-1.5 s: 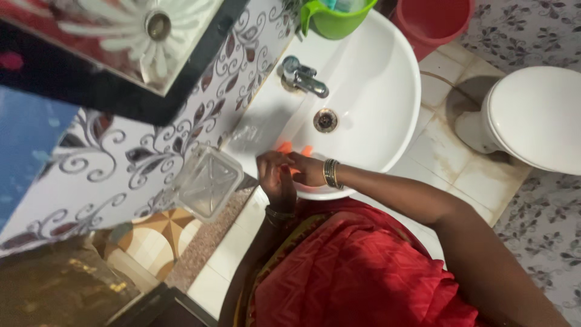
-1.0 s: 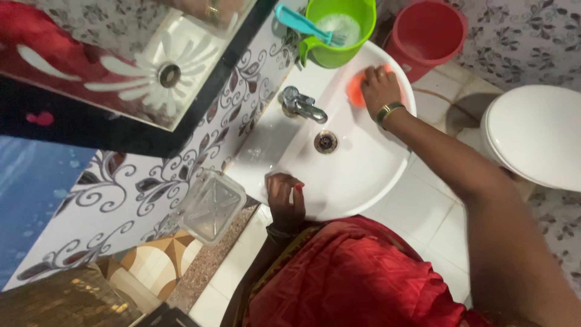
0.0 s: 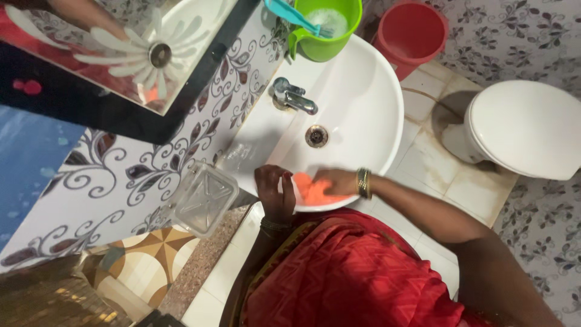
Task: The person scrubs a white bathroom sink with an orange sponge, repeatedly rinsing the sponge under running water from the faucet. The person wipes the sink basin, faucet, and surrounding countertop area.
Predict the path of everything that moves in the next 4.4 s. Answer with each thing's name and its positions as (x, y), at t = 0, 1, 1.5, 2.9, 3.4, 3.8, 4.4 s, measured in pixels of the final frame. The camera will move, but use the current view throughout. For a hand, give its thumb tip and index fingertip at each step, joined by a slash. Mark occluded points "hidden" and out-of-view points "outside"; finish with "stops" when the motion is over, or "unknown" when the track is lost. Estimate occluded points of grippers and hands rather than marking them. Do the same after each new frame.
orange cleaning cloth: (315, 191) (358, 157) (370, 76) (340, 181) (262, 183) (294, 133) (258, 162)
left hand: (286, 174)/(286, 175) (295, 176)/(294, 178) (297, 175)/(294, 177) (298, 181)/(298, 181) (298, 184)/(294, 177) (299, 188)/(291, 177) (300, 190)/(290, 179)
right hand: (330, 192)/(319, 181) (356, 180)/(351, 176) (364, 110)/(364, 98) (348, 187)/(326, 186) (284, 192)/(274, 178) (294, 135)/(297, 121) (272, 162)/(265, 150)

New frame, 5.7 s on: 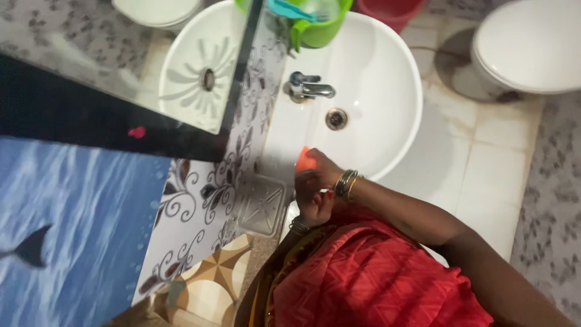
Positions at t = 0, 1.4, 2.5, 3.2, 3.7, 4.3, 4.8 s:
orange cleaning cloth: (306, 161) (396, 130) (318, 125) (292, 139) (284, 109) (349, 95) (305, 67)
left hand: (329, 188)/(327, 185) (324, 161)/(322, 158) (328, 154)/(325, 151) (315, 167)/(307, 161) (313, 172)/(306, 163) (330, 172)/(327, 168) (330, 167)/(327, 164)
right hand: (306, 172)/(305, 156) (389, 150)/(386, 146) (313, 135)/(320, 112) (298, 156)/(282, 139) (288, 127)/(282, 108) (351, 102)/(349, 83) (315, 80)/(299, 65)

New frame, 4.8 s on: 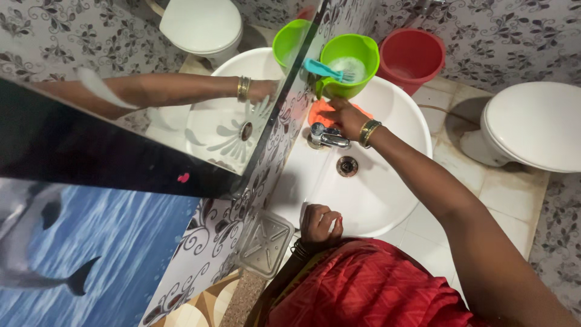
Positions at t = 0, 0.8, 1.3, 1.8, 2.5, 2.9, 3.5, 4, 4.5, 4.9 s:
orange cleaning cloth: (324, 114) (345, 117) (350, 109) (316, 183) (364, 102) (354, 219) (388, 184) (391, 193) (372, 218) (326, 234)
left hand: (338, 217)/(336, 214) (339, 214)/(338, 213) (338, 214)/(337, 212) (340, 213)/(339, 210) (336, 211)/(335, 209) (336, 215)/(334, 213) (326, 218)/(325, 217) (317, 221)/(316, 219) (312, 224)/(310, 223) (319, 264)/(318, 259)
right hand: (332, 127)/(319, 112) (342, 130)/(348, 117) (347, 109)/(347, 97) (316, 191)/(316, 188) (368, 122)/(360, 104) (339, 224)/(342, 222) (374, 201)/(380, 196) (386, 201)/(391, 189) (364, 222)/(372, 218) (329, 242)/(332, 229)

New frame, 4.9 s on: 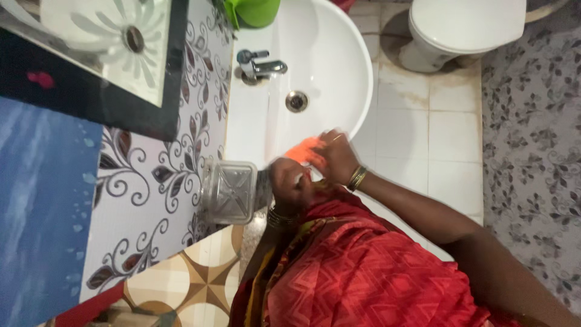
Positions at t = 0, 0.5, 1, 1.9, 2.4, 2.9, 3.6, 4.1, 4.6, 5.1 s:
orange cleaning cloth: (306, 152) (277, 149) (312, 161) (249, 96) (253, 91) (279, 93) (285, 103) (288, 115) (299, 113) (295, 128)
left hand: (305, 176)/(303, 169) (333, 199)/(331, 193) (321, 196)/(319, 191) (312, 190)/(311, 185) (307, 166)/(305, 163) (294, 137)/(289, 125) (297, 137)/(286, 127) (297, 138)/(287, 129) (300, 135)/(293, 130) (303, 139)/(294, 131)
right hand: (311, 158)/(311, 145) (283, 165)/(273, 148) (323, 171)/(310, 165) (253, 105)/(248, 90) (257, 101)/(254, 86) (282, 97)/(285, 78) (282, 101)/(284, 95) (284, 127)/(289, 123) (292, 101)/(298, 97) (293, 140)/(299, 138)

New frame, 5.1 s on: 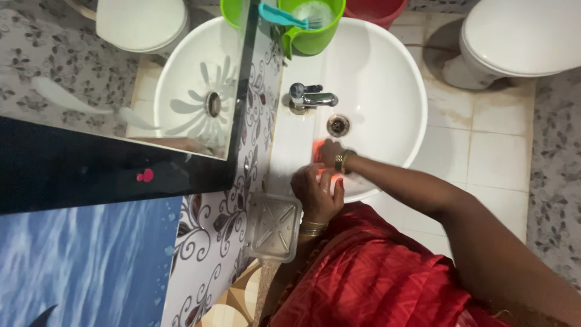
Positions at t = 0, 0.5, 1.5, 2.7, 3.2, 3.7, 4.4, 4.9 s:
orange cleaning cloth: (321, 153) (382, 112) (386, 157) (381, 88) (351, 99) (362, 171) (325, 148) (327, 137)
right hand: (320, 166)/(325, 163) (377, 142)/(380, 121) (396, 169)/(388, 166) (388, 91)/(389, 85) (360, 120)/(355, 107) (353, 170)/(362, 163) (326, 162)/(328, 157) (328, 138)/(321, 123)

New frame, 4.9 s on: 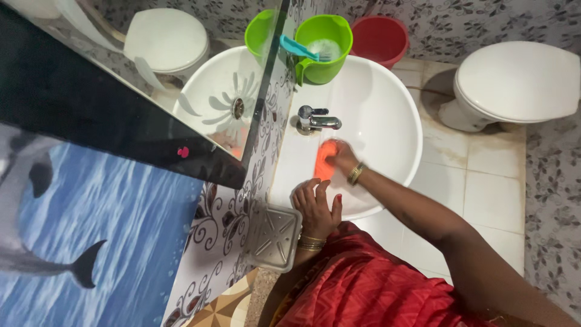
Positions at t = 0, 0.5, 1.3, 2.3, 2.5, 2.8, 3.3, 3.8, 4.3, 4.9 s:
orange cleaning cloth: (326, 159) (318, 163) (324, 115) (318, 200) (372, 169) (323, 193) (368, 178) (338, 198) (382, 142) (382, 126)
left hand: (338, 194)/(325, 180) (337, 194)/(324, 175) (337, 191)/(328, 174) (329, 193)/(322, 186) (329, 192)/(322, 184) (328, 190)/(321, 184) (333, 191)/(316, 170) (333, 168)/(313, 148) (333, 170)/(321, 159) (332, 169)/(321, 162)
right hand: (327, 159)/(321, 146) (318, 170)/(315, 152) (318, 125)/(318, 114) (329, 209)/(331, 208) (374, 174)/(373, 171) (330, 206)/(328, 201) (363, 187)/(367, 188) (335, 200)/(340, 204) (380, 161)/(382, 159) (379, 155)/(377, 144)

